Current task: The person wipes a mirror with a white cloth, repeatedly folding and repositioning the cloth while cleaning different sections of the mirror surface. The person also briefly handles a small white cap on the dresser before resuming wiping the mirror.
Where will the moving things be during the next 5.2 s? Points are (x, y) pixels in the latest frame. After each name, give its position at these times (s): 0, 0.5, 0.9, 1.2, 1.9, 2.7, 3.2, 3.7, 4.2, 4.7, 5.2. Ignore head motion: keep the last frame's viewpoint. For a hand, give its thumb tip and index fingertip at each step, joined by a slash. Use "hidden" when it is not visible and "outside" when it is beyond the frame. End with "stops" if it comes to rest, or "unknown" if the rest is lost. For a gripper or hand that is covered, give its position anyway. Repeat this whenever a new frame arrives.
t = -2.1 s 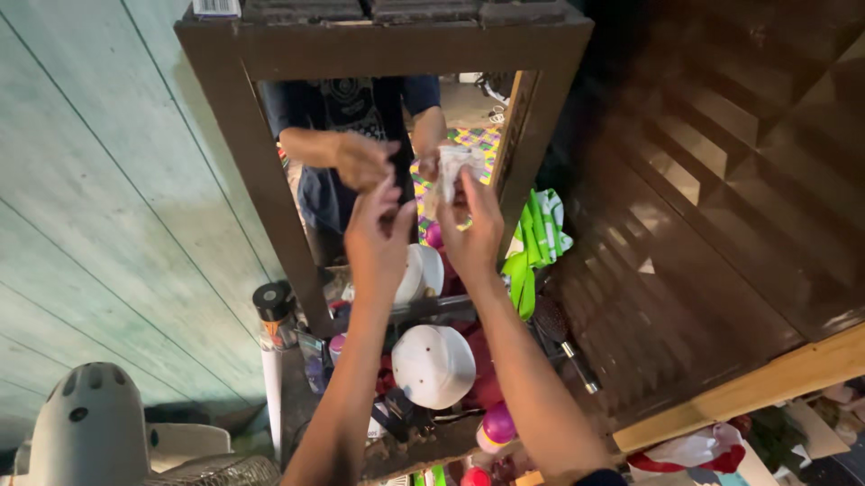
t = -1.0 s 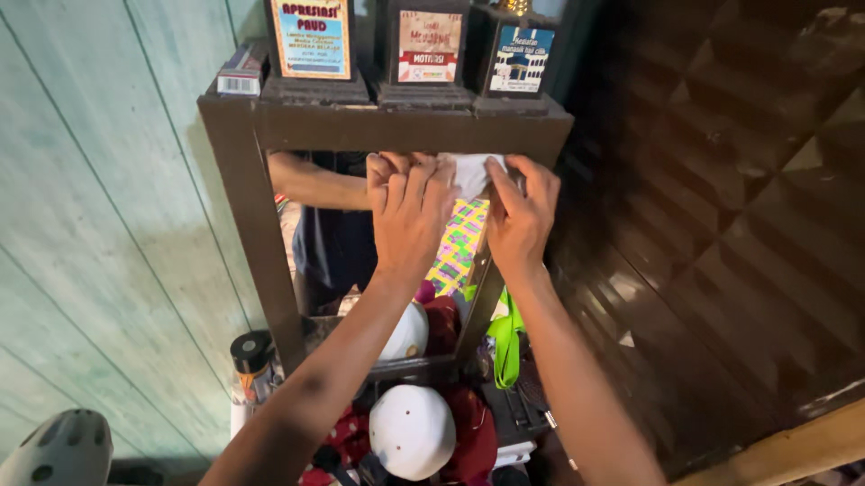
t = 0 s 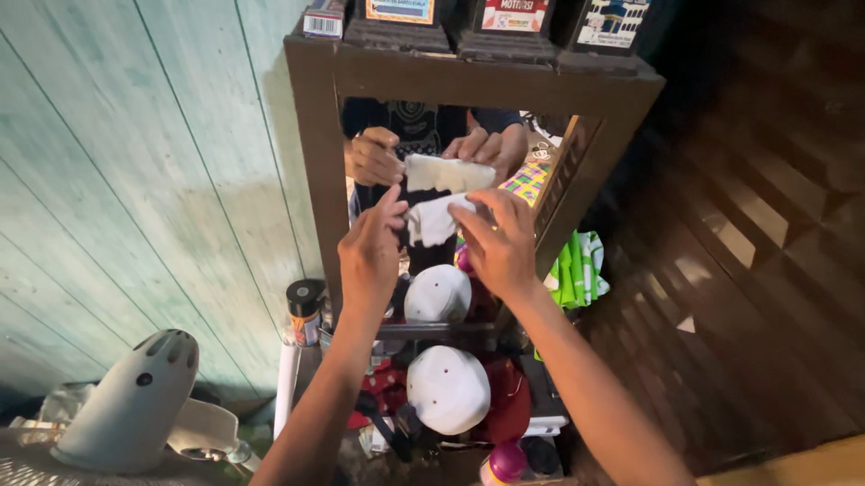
white cloth: (437, 220) (444, 243) (414, 205) (378, 163) (571, 134) (491, 307) (436, 348) (375, 149) (381, 140) (369, 206) (367, 300)
left hand: (383, 226)/(394, 187) (424, 239)/(423, 227) (403, 212)/(394, 216) (380, 207)/(364, 191) (554, 179)/(558, 151) (480, 312)/(474, 295) (409, 346)/(407, 333) (340, 147)/(343, 134) (343, 148)/(349, 121) (347, 226)/(355, 197) (352, 314)/(353, 309)
right hand: (463, 226)/(454, 208) (448, 262)/(440, 244) (431, 206)/(431, 178) (382, 193)/(366, 169) (578, 153)/(572, 126) (532, 310)/(534, 296) (448, 347)/(461, 320) (419, 182)/(406, 139) (416, 157)/(407, 139) (391, 219)/(375, 202) (385, 312)/(379, 305)

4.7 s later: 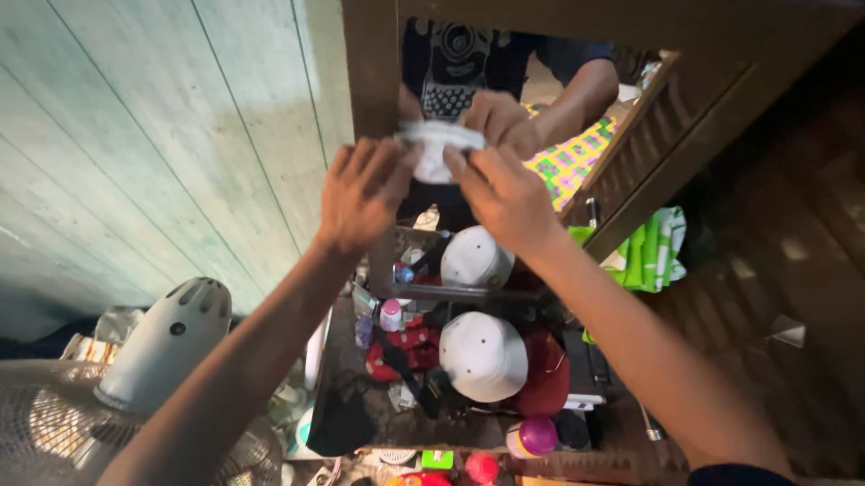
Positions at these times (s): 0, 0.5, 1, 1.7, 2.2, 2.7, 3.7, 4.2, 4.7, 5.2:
white cloth: (435, 155) (413, 255) (421, 277) (501, 68) (471, 249) (455, 276) (626, 125) (504, 266) (495, 278) (629, 114)
left hand: (405, 178)/(419, 143) (395, 268)/(396, 263) (406, 288)/(408, 280) (489, 111)/(485, 56) (453, 254)/(463, 238) (446, 287)/(450, 277) (600, 146)/(635, 116) (487, 280)/(502, 262) (488, 290)/(489, 280) (598, 161)/(603, 133)
right hand: (460, 174)/(444, 151) (431, 271)/(426, 263) (436, 288)/(439, 285) (538, 89)/(525, 48) (485, 251)/(480, 245) (470, 287)/(469, 283) (634, 173)/(654, 138) (521, 277)/(520, 269) (514, 287)/(514, 279) (654, 130)/(654, 101)

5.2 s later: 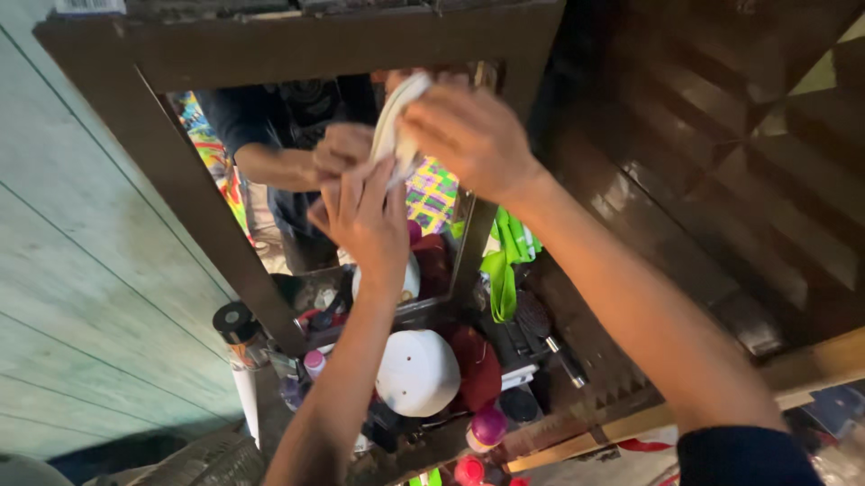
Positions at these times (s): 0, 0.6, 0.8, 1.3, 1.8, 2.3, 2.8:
white cloth: (401, 135) (441, 221) (422, 271) (412, 302) (325, 338) (310, 363) (391, 354)
left hand: (401, 179)/(390, 156) (424, 237)/(436, 211) (410, 285)/(418, 268) (399, 326)/(402, 311) (323, 365)/(309, 345) (293, 385)/(279, 378) (385, 360)/(382, 345)
right hand: (425, 143)/(409, 121) (456, 239)/(456, 220) (442, 281)/(439, 266) (432, 310)/(428, 298) (349, 333)/(346, 325) (340, 355)/(328, 346) (424, 336)/(422, 314)

